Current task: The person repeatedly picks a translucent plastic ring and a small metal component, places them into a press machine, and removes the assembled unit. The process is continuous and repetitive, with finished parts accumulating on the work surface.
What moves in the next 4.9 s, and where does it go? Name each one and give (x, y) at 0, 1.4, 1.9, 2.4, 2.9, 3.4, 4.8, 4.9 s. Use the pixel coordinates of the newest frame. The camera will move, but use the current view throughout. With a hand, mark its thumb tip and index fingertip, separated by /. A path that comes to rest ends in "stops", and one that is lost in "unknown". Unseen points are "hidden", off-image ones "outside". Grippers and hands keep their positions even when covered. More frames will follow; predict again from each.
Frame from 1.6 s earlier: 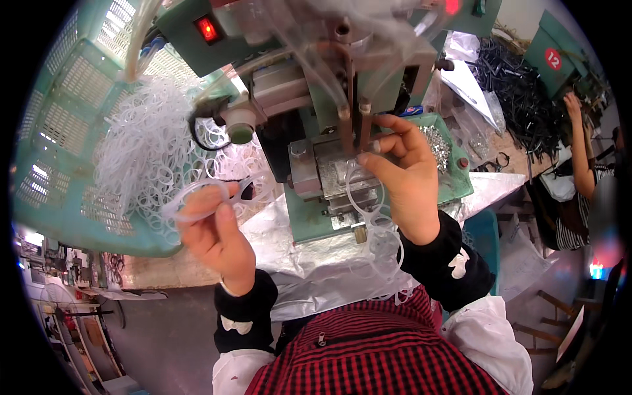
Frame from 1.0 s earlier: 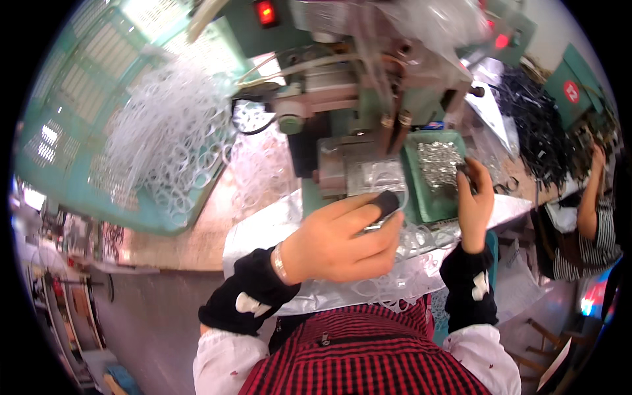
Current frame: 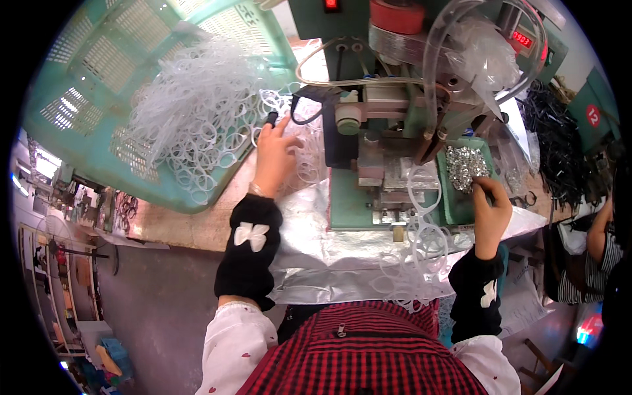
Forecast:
translucent plastic eyeglass frame: hidden hidden hidden hidden hidden (268, 142) (425, 219) (425, 219)
left hand: (291, 150)/(298, 146) (406, 228)/(417, 229) (404, 252)/(415, 249) (269, 153)/(262, 156) (192, 181)/(188, 183) (271, 137)/(273, 146) (272, 158)/(275, 157) (296, 156)/(292, 152)
right hand: (478, 189)/(479, 181) (484, 166)/(498, 142) (471, 197)/(475, 194) (470, 177)/(471, 168) (487, 216)/(490, 207) (430, 168)/(444, 140) (472, 183)/(475, 173) (463, 177)/(466, 169)

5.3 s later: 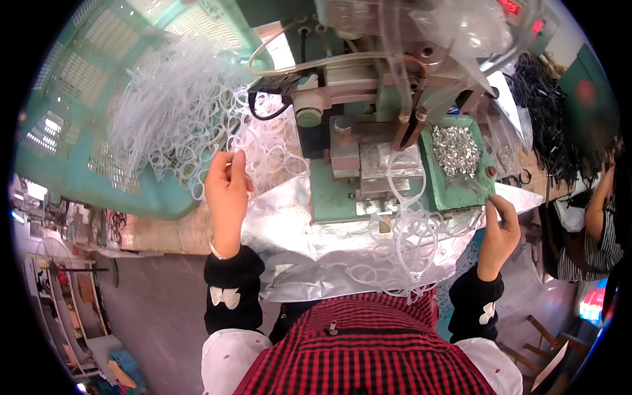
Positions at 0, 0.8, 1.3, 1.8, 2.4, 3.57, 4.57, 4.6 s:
translucent plastic eyeglass frame: (235, 156) (284, 90) (406, 207) (406, 207) (406, 207) hidden hidden hidden
translucent plastic eyeglass frame: hidden hidden hidden hidden (201, 176) (373, 247) (408, 207) (408, 207)
left hand: (242, 157)/(244, 165) (267, 108)/(268, 87) (399, 193)/(413, 212) (346, 250)/(346, 237) (203, 199)/(202, 191) (363, 280)/(342, 263) (193, 163)/(189, 157) (204, 147)/(197, 145)
right hand: (487, 206)/(489, 200) (399, 143)/(414, 110) (491, 157)/(504, 140) (471, 180)/(472, 181) (480, 181)/(482, 175) (413, 167)/(420, 116) (463, 151)/(464, 142) (461, 148)/(463, 139)

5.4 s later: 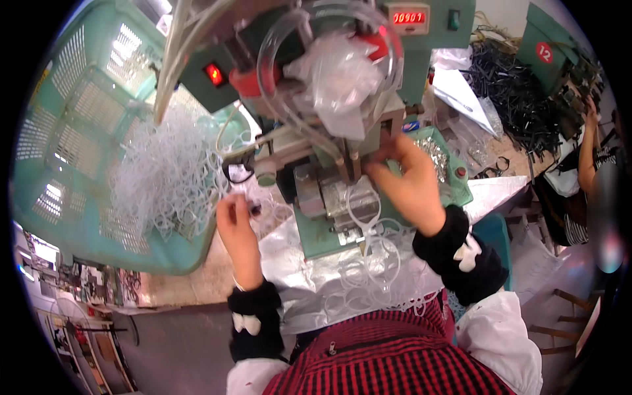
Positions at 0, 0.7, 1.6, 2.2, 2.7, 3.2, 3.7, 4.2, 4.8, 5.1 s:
translucent plastic eyeglass frame: (231, 193) (265, 197) (373, 230) (373, 230) (373, 230) hidden hidden hidden hidden hidden
translucent plastic eyeglass frame: hidden hidden hidden hidden hidden (233, 190) (368, 226) (373, 232) stops
left hand: (240, 199)/(243, 197) (251, 214)/(241, 192) (263, 302)/(245, 286) (229, 194)/(227, 188) (220, 200)/(221, 197) (247, 195)/(242, 201) (364, 247)/(372, 244) (347, 276)/(348, 270) (255, 213)/(249, 213) (218, 212)/(222, 214)
right hand: (372, 167)/(375, 137) (361, 196)/(364, 152) (436, 187)/(439, 185) (462, 199)/(462, 192) (368, 173)/(374, 145) (359, 189)/(368, 147) (444, 167)/(441, 156) (438, 191)/(442, 188) (445, 191)/(446, 184) (445, 206)/(445, 197)

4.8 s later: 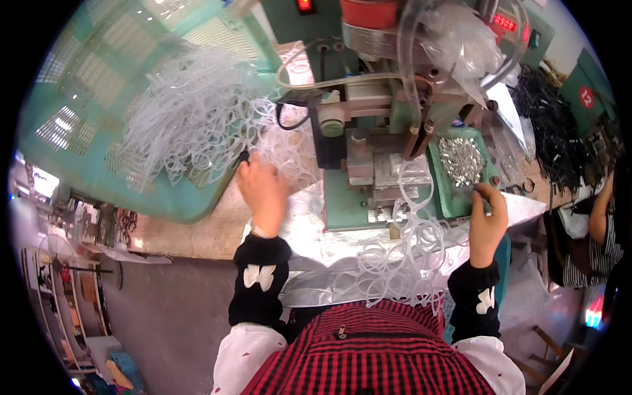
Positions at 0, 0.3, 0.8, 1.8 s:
translucent plastic eyeglass frame: hidden (242, 150) (269, 158) (420, 211)
left hand: (279, 170)/(273, 168) (244, 159)/(247, 162) (266, 164)/(264, 161) (408, 251)/(413, 239)
right hand: (479, 194)/(481, 187) (480, 208)/(482, 200) (420, 159)/(432, 132) (463, 176)/(468, 172)

